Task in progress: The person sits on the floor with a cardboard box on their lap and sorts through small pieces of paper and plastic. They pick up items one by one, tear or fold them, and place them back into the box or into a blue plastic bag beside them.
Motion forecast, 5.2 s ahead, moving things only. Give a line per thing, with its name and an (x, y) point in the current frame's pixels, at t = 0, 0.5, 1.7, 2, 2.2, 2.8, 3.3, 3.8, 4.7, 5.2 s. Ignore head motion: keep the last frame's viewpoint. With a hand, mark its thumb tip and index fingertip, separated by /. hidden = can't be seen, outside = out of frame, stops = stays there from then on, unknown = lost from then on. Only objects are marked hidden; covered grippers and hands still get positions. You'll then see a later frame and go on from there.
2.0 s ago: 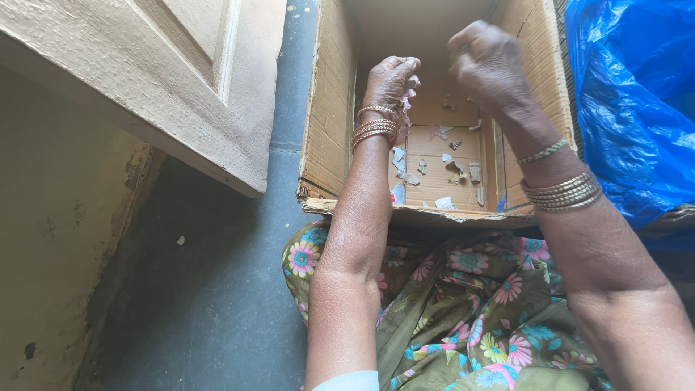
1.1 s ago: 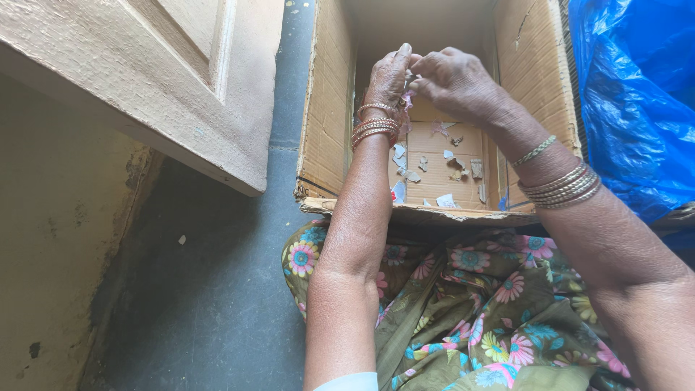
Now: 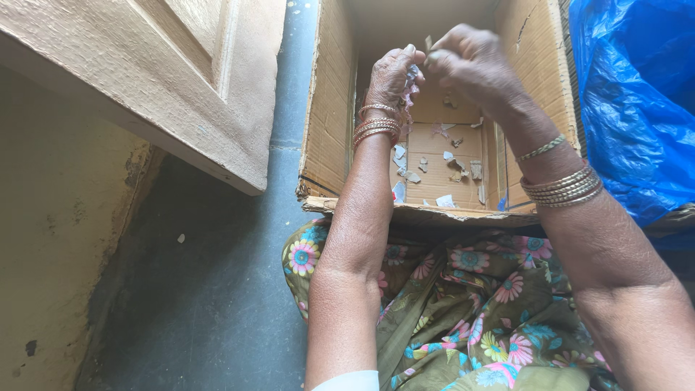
handful of small paper scraps: (412, 80) (413, 81) (417, 98) (411, 90) (410, 92) (396, 93) (397, 89) (401, 93) (404, 96) (404, 85)
pink plastic scrap: (409, 99) (411, 98) (410, 97) (410, 96) (408, 101) (398, 88) (427, 63) hidden hidden hidden
white paper scrap: hidden hidden hidden hidden hidden hidden (397, 89) (400, 90) (404, 93) (471, 17)
left hand: (411, 47)/(422, 57) (408, 42)/(426, 55) (427, 59)/(431, 68) (410, 49)/(423, 55) (406, 50)/(419, 57) (389, 57)/(405, 59) (392, 54)/(407, 58) (393, 53)/(410, 54) (394, 54)/(416, 56) (385, 52)/(414, 63)

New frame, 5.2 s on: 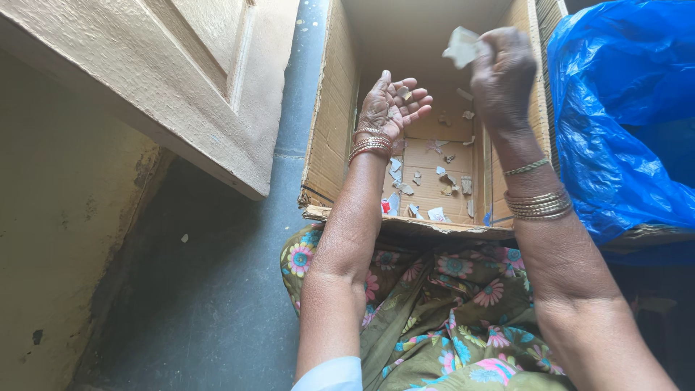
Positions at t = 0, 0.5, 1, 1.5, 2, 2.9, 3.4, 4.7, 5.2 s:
bunch of brown cardboard bits: (448, 186) (448, 186) (448, 186) (448, 186) (448, 186) (448, 186) hidden (430, 109) (417, 106)
left hand: (384, 72)/(411, 83) (390, 77)/(415, 87) (401, 81)/(414, 87) (401, 81)/(420, 93) (384, 88)/(383, 95) (432, 195)/(448, 176) (444, 201)/(464, 190) (424, 112)/(415, 76) (413, 106)/(402, 70)

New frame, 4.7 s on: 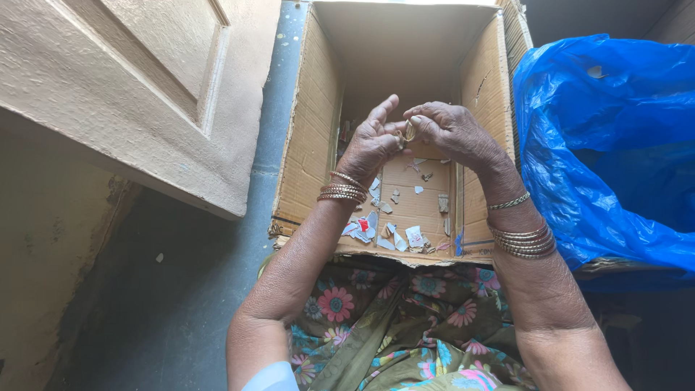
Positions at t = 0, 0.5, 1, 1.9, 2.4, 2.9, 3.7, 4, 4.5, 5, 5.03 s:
bunch of brown cardboard bits: (407, 133) (395, 129) (383, 125) hidden hidden hidden hidden hidden hidden hidden hidden
left hand: (400, 138)/(393, 99) (390, 131)/(381, 93) (357, 101)/(372, 98) (341, 95)/(352, 97) (384, 145)/(376, 139) (364, 200)/(368, 180) (370, 227)/(372, 215) (373, 232)/(372, 223) (368, 222)/(364, 218) (425, 252)/(435, 245) (423, 253)/(434, 247)
right hand: (415, 120)/(409, 116) (412, 120)/(408, 116) (619, 71)/(656, 62) (451, 97)/(446, 79) (544, 75)/(558, 42) (477, 77)/(476, 62) (482, 77)/(481, 61) (483, 71)/(481, 57) (481, 75)/(479, 57) (484, 74)/(486, 55) (484, 74)/(486, 56)

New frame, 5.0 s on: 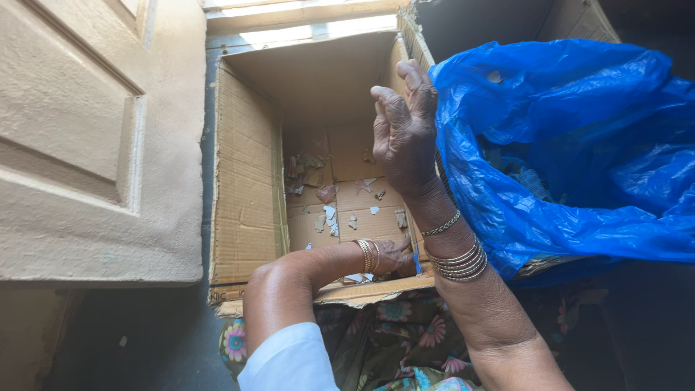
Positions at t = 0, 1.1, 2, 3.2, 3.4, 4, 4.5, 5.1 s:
folded white paper piece: hidden hidden (339, 183) (326, 170) (329, 172) (331, 174) (333, 167) (329, 163)
left hand: (388, 270)/(398, 261) (364, 199)/(368, 193) (338, 165)/(339, 162) (316, 160)/(320, 153) (319, 161)/(323, 154) (327, 165)/(326, 147) (328, 163)/(327, 148) (319, 155)/(317, 153)
right hand: (381, 108)/(374, 92) (370, 119)/(365, 107) (328, 156)/(329, 153) (524, 71)/(561, 59) (399, 105)/(397, 95) (326, 164)/(326, 156) (422, 87)/(418, 85) (374, 110)/(374, 113)

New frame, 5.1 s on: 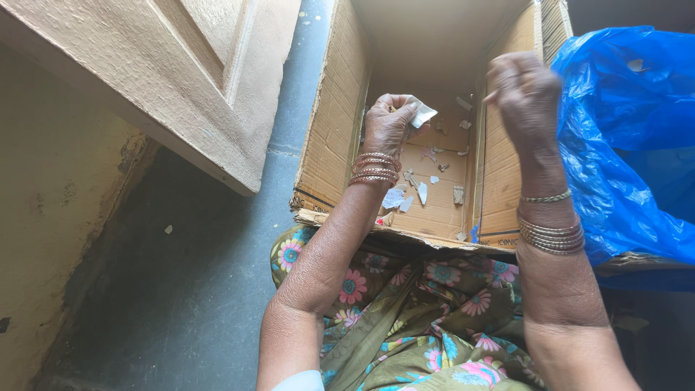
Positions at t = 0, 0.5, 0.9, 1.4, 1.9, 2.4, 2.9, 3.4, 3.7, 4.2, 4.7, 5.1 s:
folded white paper piece: (421, 113) (422, 118) (428, 113) (644, 18) hidden hidden hidden hidden hidden hidden hidden hidden
crumpled brown paper scrap: hidden hidden hidden (406, 124) (408, 123) (407, 124) (416, 128) (422, 124) (418, 135) (420, 127) (429, 103) (430, 105)
left hand: (415, 102)/(413, 100) (416, 97)/(413, 103) (414, 95)/(416, 102) (395, 87)/(417, 100) (393, 81)/(422, 96) (389, 79)/(421, 97) (417, 104)/(417, 89) (424, 119)/(420, 73) (426, 115)/(423, 79) (418, 90)/(422, 81) (427, 103)/(428, 101) (423, 105)/(424, 105)
right hand: (501, 61)/(495, 66) (431, 111)/(430, 101) (444, 104)/(442, 94) (631, 58)/(637, 34) (638, 45)/(627, 55) (432, 122)/(431, 106) (598, 55)/(594, 40) (481, 83)/(477, 76) (426, 120)/(422, 101) (434, 115)/(428, 112) (447, 94)/(445, 94) (445, 98)/(444, 97)

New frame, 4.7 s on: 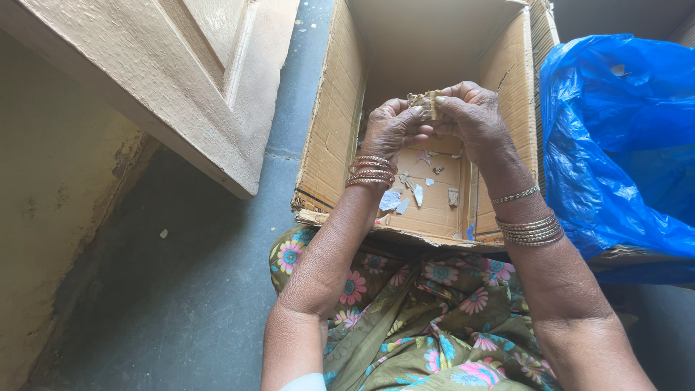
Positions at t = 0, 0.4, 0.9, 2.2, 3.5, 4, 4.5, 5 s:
left hand: (421, 106)/(422, 104) (417, 108)/(418, 108) (411, 99)/(417, 96) (417, 124)/(413, 116) (404, 129)/(394, 122) (403, 122)/(394, 118) (402, 113)/(393, 108) (408, 116)/(397, 112)
right hand: (440, 97)/(439, 97) (438, 101)/(438, 100) (441, 98)/(437, 92) (411, 122)/(419, 120) (479, 60)/(471, 64) (547, 99)/(550, 91) (385, 170)/(388, 165) (378, 194)/(380, 190)

